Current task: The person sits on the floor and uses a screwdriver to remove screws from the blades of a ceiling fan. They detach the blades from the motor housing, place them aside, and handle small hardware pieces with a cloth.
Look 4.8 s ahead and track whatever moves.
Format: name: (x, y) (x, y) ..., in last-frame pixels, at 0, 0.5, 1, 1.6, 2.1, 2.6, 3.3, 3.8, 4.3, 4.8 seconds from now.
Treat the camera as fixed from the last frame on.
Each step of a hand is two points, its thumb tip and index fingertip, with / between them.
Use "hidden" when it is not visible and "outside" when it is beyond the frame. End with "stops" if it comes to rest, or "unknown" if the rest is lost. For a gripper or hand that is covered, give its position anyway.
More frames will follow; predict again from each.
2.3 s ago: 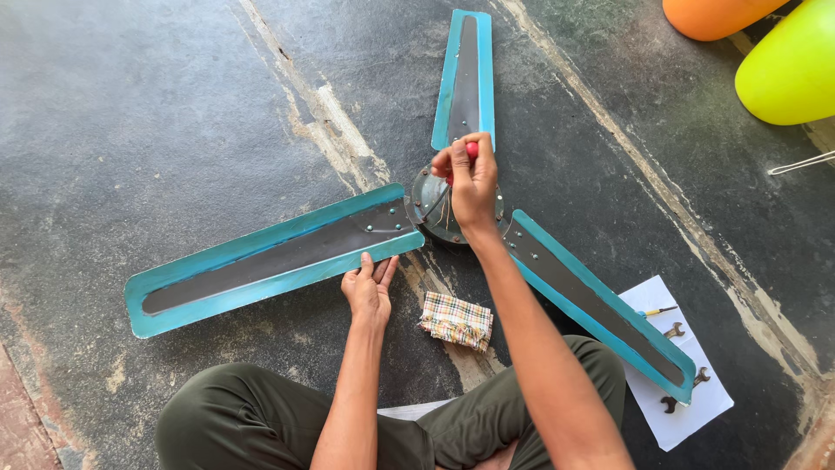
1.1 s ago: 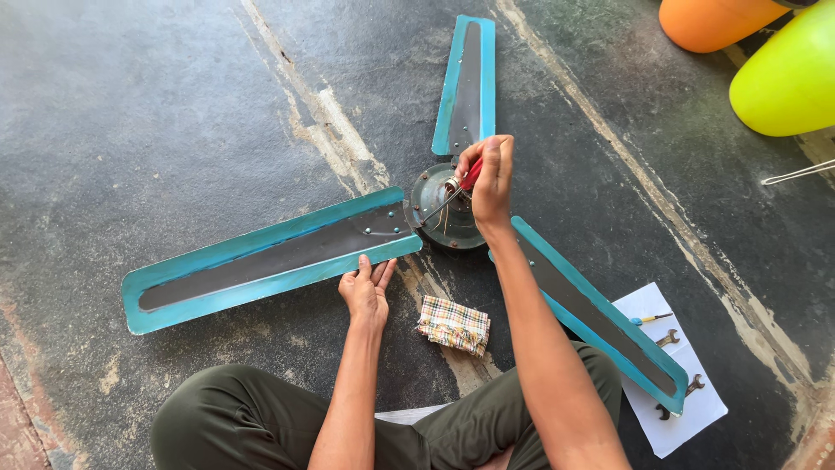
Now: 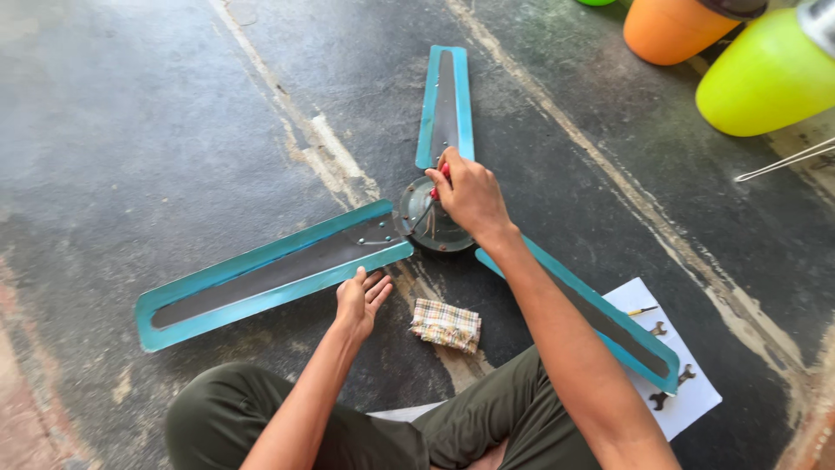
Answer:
right hand: (429, 170)/(444, 168) (434, 168)/(446, 159) (436, 172)/(440, 152) (441, 177)/(450, 162) (442, 180)/(444, 163) (435, 174)/(448, 167) (440, 175)/(443, 162) (443, 173)/(447, 169) stops

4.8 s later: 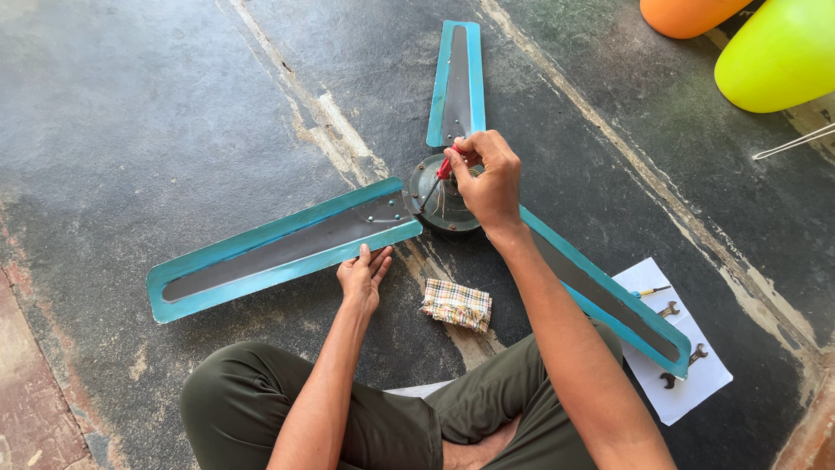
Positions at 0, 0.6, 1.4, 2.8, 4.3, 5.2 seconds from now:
right hand: (448, 149)/(456, 150) (450, 153)/(448, 146) (440, 153)/(446, 148) (445, 154)/(453, 151) (455, 154)/(460, 148) (436, 148)/(445, 130)

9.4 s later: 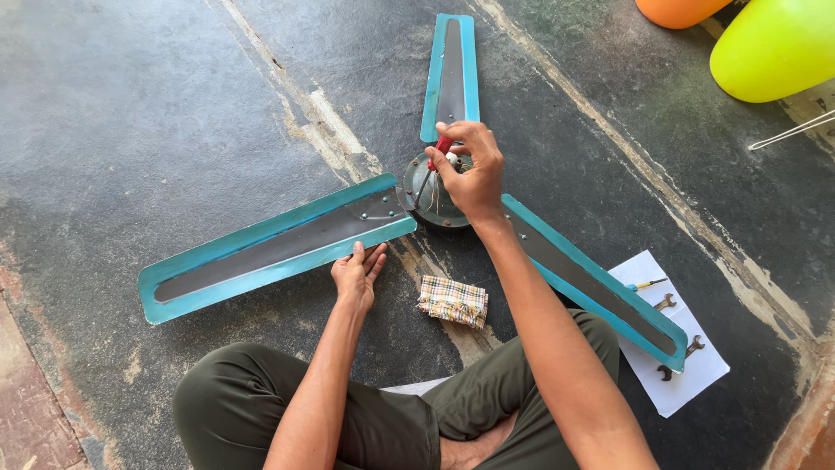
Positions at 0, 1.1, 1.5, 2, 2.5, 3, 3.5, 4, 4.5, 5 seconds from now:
right hand: (427, 148)/(437, 128) (428, 151)/(445, 136) (439, 143)/(455, 139) (444, 149)/(448, 133) (430, 151)/(444, 134) (439, 151)/(443, 134) (439, 153)/(443, 130) (441, 147)/(440, 125) (455, 147)/(456, 123) (429, 151)/(444, 125)

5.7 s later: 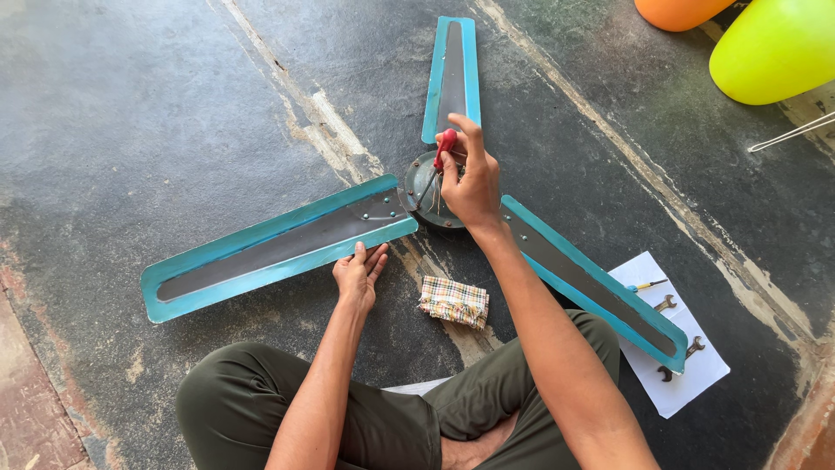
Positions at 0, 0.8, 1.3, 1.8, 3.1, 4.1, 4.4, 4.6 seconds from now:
right hand: (444, 151)/(450, 120) (438, 146)/(446, 134) (429, 153)/(439, 134) (435, 147)/(445, 140) (432, 147)/(448, 141) (426, 149)/(433, 135) stops

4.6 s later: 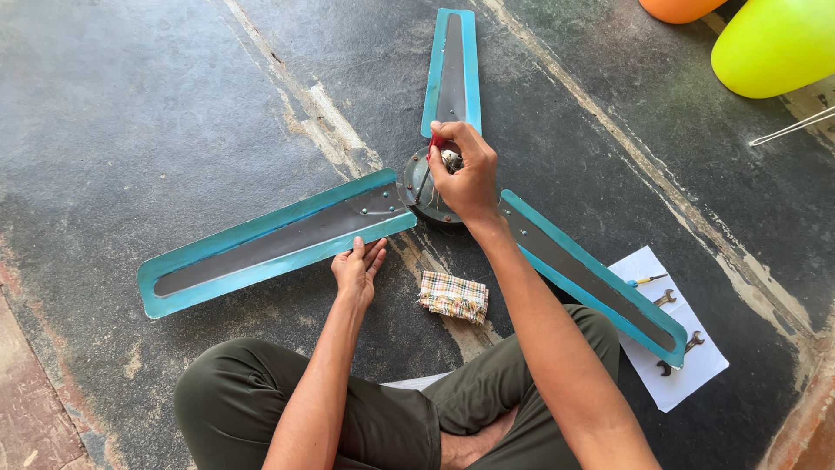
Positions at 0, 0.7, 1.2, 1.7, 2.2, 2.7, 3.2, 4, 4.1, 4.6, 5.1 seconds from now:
red-handled screwdriver: (429, 159) (435, 159) (435, 159) (438, 161) (436, 162) (437, 163) (438, 163) (487, 226) (477, 216) (439, 178) (441, 179)
right hand: (431, 144)/(432, 128) (443, 141)/(442, 129) (442, 145)/(453, 133) (445, 144)/(456, 135) (436, 141)/(447, 128) (445, 147)/(448, 129) (446, 146)/(448, 132) (463, 157)/(446, 154) (445, 178)/(434, 176) (421, 203)/(422, 194) (421, 203)/(423, 195)

